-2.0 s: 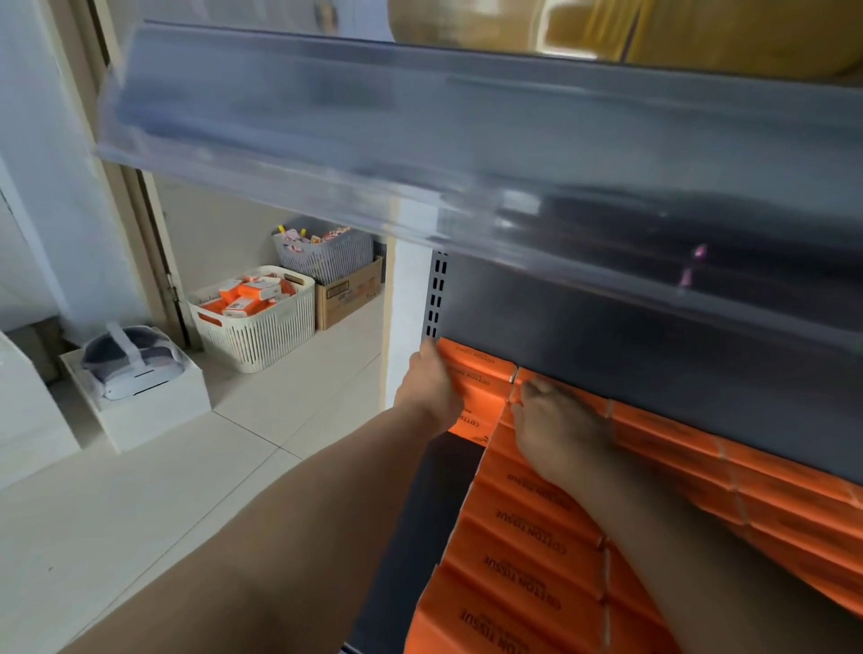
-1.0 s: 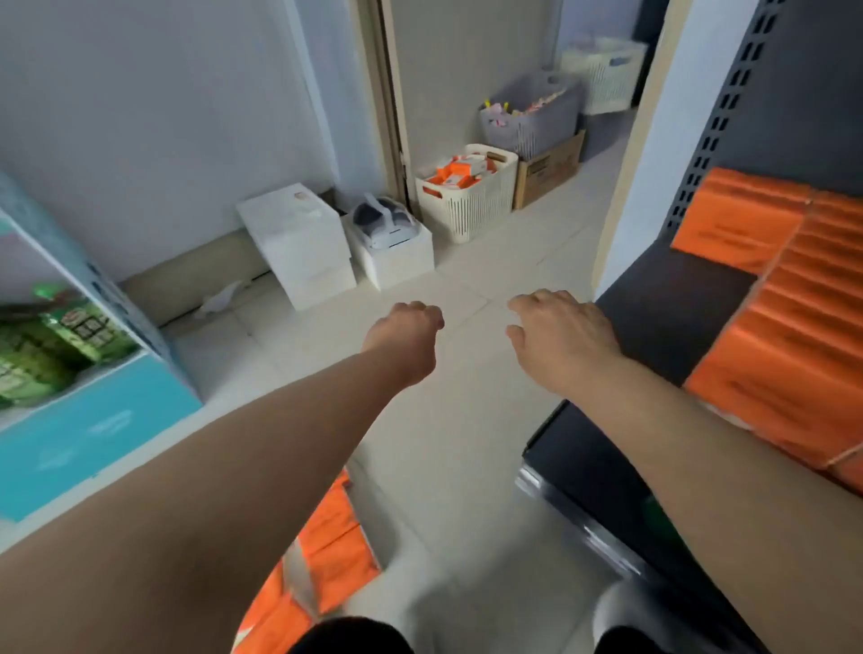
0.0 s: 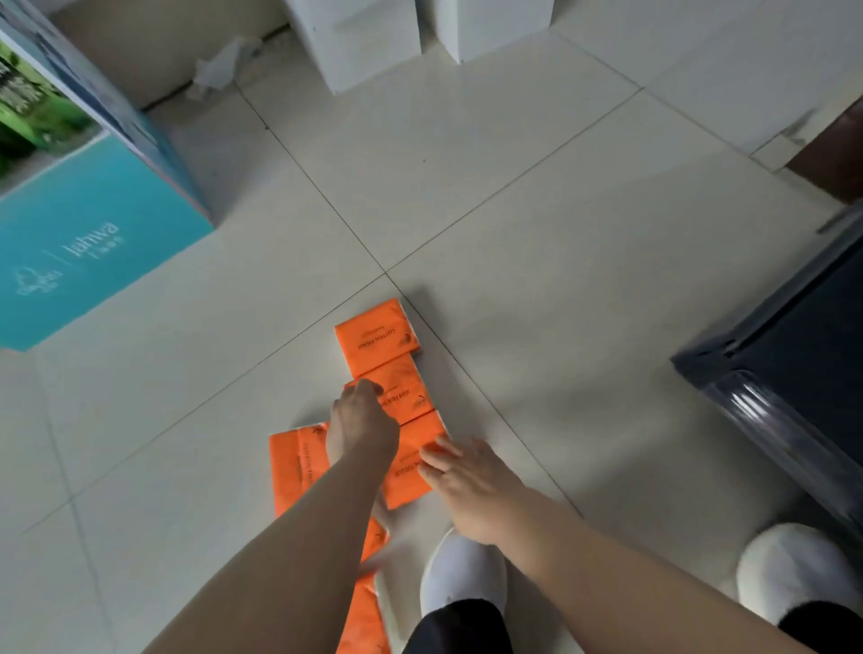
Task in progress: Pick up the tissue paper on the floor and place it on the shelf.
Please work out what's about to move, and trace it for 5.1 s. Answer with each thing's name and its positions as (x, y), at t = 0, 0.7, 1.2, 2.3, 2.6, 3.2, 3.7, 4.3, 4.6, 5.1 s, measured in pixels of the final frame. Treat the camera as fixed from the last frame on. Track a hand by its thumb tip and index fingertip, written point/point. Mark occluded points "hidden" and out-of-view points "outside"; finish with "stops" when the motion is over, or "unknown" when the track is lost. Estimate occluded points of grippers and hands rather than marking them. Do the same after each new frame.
orange tissue pack: (414, 460) (515, 448) (531, 428) outside hidden hidden hidden hidden hidden hidden
orange tissue pack: (399, 388) (394, 390) (434, 407) (701, 241) hidden hidden hidden hidden hidden hidden
left hand: (362, 420)/(377, 384) (390, 405)/(397, 373) (412, 420)/(403, 389) (661, 269)/(638, 170) unknown
right hand: (449, 482)/(425, 458) (511, 443)/(531, 403) (548, 450)/(540, 412) outside unknown

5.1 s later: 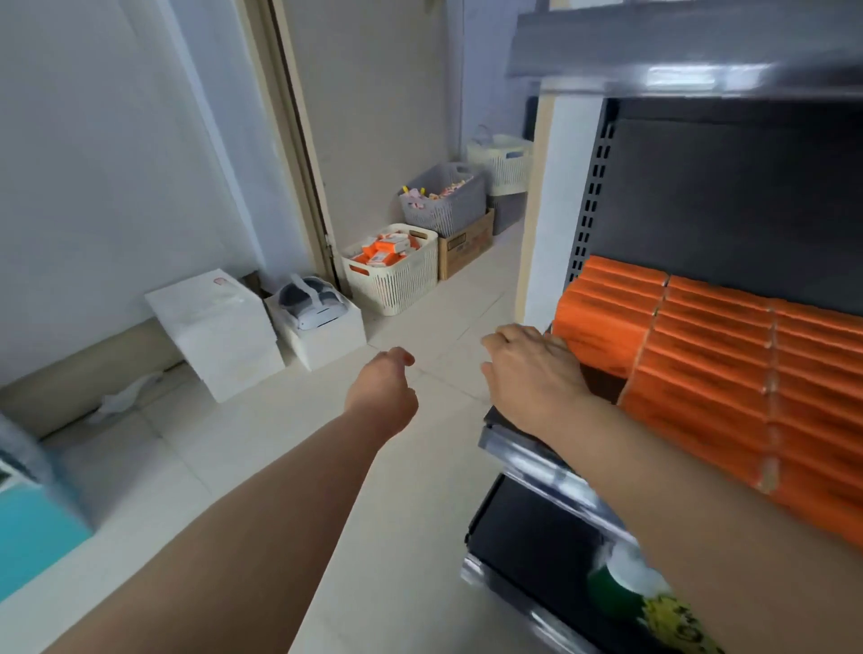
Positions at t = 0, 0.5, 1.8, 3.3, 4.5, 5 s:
orange tissue pack: hidden outside outside (332, 651) (542, 350) (589, 332)
orange tissue pack: outside outside outside outside (461, 341) (567, 355)
left hand: (399, 385)/(407, 353) outside/(207, 621) outside outside (450, 345)/(440, 311) (523, 359)/(550, 330)
right hand: (487, 355)/(485, 339) (306, 590)/(312, 574) outside outside/(356, 624) (573, 358)/(564, 320) (597, 336)/(612, 293)

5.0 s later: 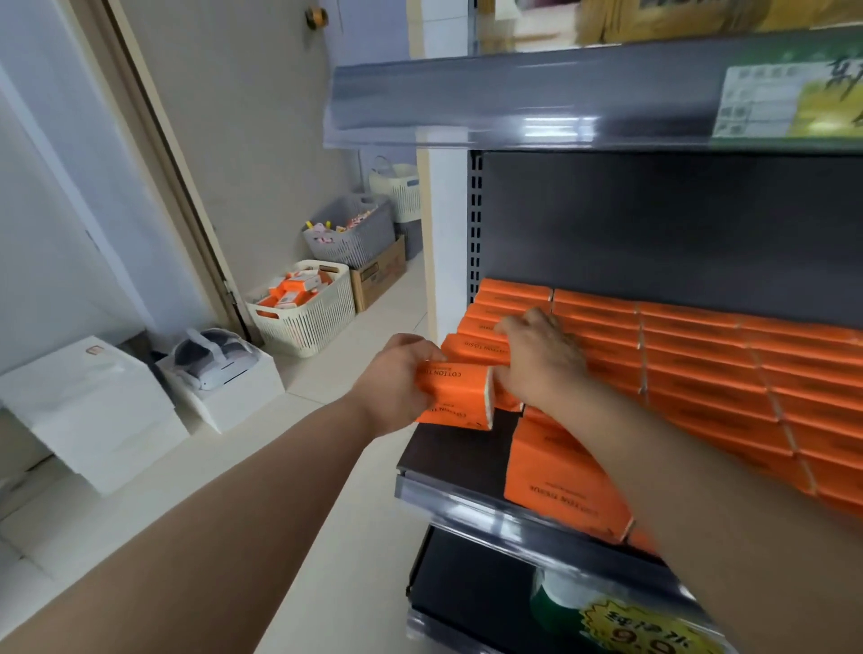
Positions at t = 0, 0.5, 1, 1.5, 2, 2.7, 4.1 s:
orange tissue pack: (454, 395) (490, 392) (481, 379) stops
orange tissue pack: outside outside outside outside outside outside (369, 513)
orange tissue pack: outside outside outside outside outside outside (191, 630)
left hand: (424, 398)/(446, 364) (461, 382)/(443, 322) (221, 498)/(223, 433) outside outside outside (211, 594)/(165, 508)
right hand: (492, 362)/(499, 318) (532, 368)/(514, 336) (330, 456)/(315, 428) outside/(187, 653) outside outside (396, 512)/(393, 457)

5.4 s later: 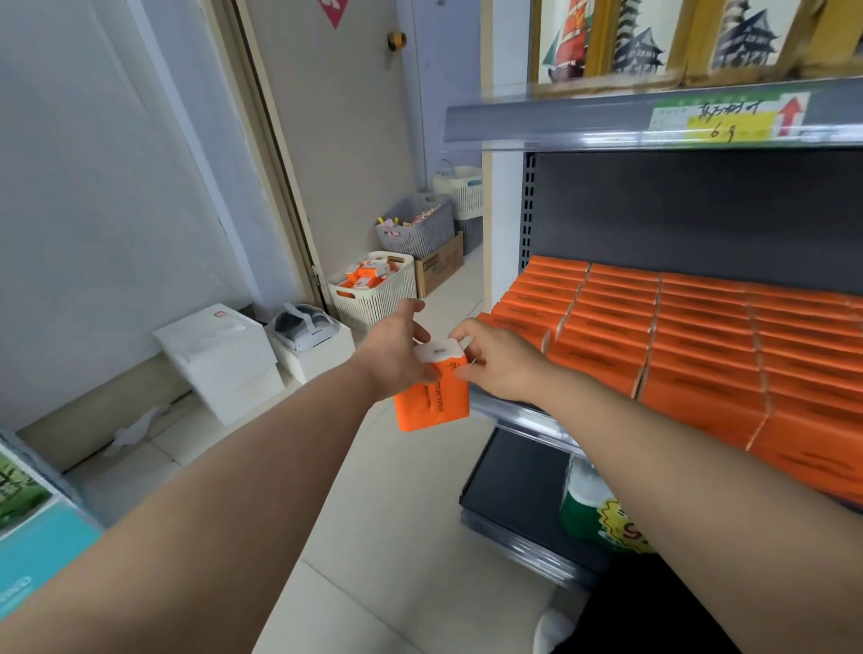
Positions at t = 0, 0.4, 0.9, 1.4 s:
orange tissue pack: (506, 330) (514, 346) (527, 325) (527, 325)
orange tissue pack: (431, 388) (464, 338) (516, 359) (513, 362)
left hand: (439, 378)/(424, 305) (437, 336)/(435, 315) (482, 349)/(501, 313) (484, 344)/(482, 316)
right hand: (452, 372)/(447, 342) (524, 351)/(522, 317) (580, 340)/(572, 324) (590, 348)/(574, 326)

